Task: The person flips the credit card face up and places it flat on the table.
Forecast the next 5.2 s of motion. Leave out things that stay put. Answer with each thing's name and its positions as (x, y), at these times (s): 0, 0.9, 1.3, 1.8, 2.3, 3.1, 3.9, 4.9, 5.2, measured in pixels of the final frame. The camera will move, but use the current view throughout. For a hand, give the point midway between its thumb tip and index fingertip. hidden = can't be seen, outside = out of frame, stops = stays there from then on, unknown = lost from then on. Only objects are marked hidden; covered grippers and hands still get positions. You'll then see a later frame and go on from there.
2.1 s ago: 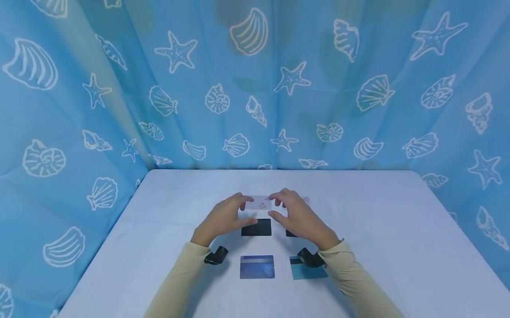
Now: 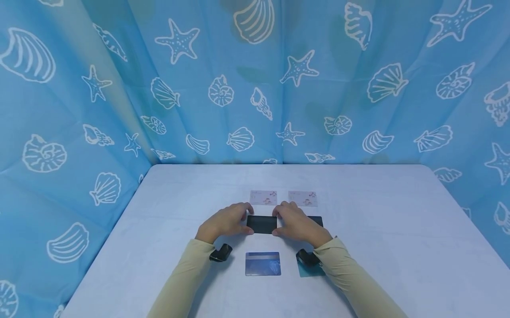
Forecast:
left hand: (257, 221) (257, 221) (256, 221) (256, 221) (257, 220) (259, 220) (269, 216) (275, 217) (276, 217)

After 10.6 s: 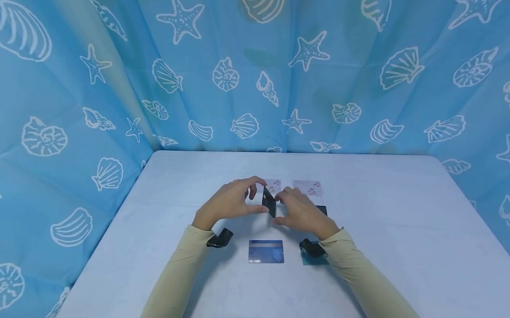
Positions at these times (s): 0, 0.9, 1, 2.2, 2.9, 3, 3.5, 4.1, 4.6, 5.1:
left hand: (270, 196) (264, 194) (263, 195) (258, 200) (258, 203) (258, 204) (258, 206) (258, 208) stops

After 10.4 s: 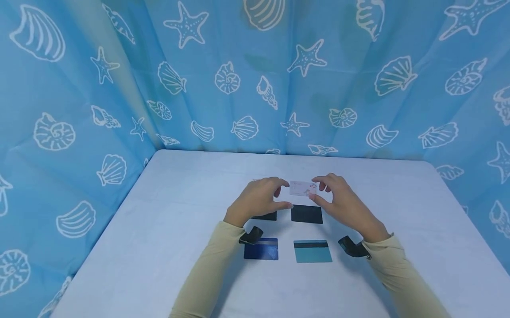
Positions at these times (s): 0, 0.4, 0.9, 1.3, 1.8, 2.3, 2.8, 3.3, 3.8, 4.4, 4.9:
left hand: (292, 194) (297, 202) (299, 209) (299, 212) (298, 212) (297, 212) (296, 212) (296, 212) (296, 211) (300, 208) (307, 206)
right hand: (313, 188) (311, 198) (312, 209) (317, 214) (319, 215) (319, 216) (319, 216) (319, 215) (319, 214) (320, 212) (320, 209)

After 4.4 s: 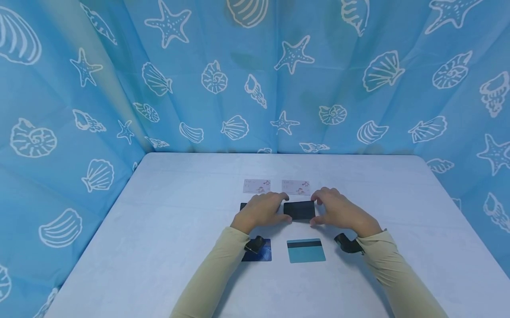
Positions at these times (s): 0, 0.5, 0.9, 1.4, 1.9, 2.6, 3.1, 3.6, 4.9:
left hand: (292, 208) (299, 205) (302, 206) (305, 206) (306, 206) (306, 205) (305, 205) (305, 204) (304, 200)

